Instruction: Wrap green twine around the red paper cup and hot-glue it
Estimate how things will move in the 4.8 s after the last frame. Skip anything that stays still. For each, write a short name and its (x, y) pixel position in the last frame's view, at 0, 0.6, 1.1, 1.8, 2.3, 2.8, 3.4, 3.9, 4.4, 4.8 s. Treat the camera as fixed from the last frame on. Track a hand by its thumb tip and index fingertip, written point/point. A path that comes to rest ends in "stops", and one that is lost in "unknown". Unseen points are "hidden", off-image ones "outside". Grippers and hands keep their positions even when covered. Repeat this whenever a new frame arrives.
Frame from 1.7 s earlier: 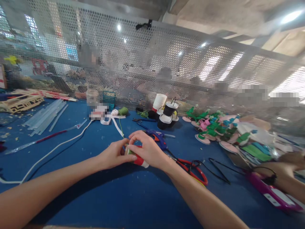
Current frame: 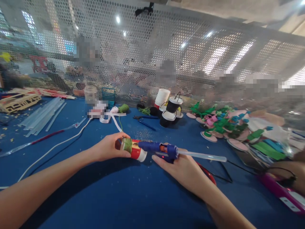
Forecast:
blue hot glue gun: (160, 149) (156, 157) (158, 155) (158, 156) (161, 150) (161, 149) (162, 150) (161, 151) (162, 153) (160, 156)
right hand: (154, 156)/(151, 153) (152, 162)/(155, 165) (153, 160)/(159, 166) (153, 161)/(154, 164) (159, 160)/(153, 159) (157, 160)/(153, 158) (161, 159)/(156, 157) (155, 157)/(155, 157) (156, 159)/(157, 161) (155, 162)/(154, 161)

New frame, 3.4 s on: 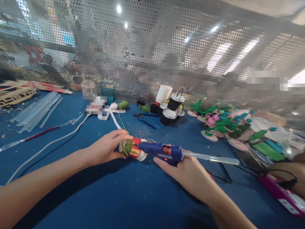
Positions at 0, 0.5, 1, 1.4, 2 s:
blue hot glue gun: (163, 150) (161, 151) (162, 153) (160, 157) (162, 149)
left hand: (123, 154)/(132, 139) (127, 157)/(131, 138) (129, 155)/(130, 138) (130, 152)/(129, 137) (125, 155)/(132, 138)
right hand: (161, 159)/(155, 157) (155, 157)/(155, 157) (155, 159)/(157, 161) (154, 163)/(154, 161) (158, 155)/(154, 156)

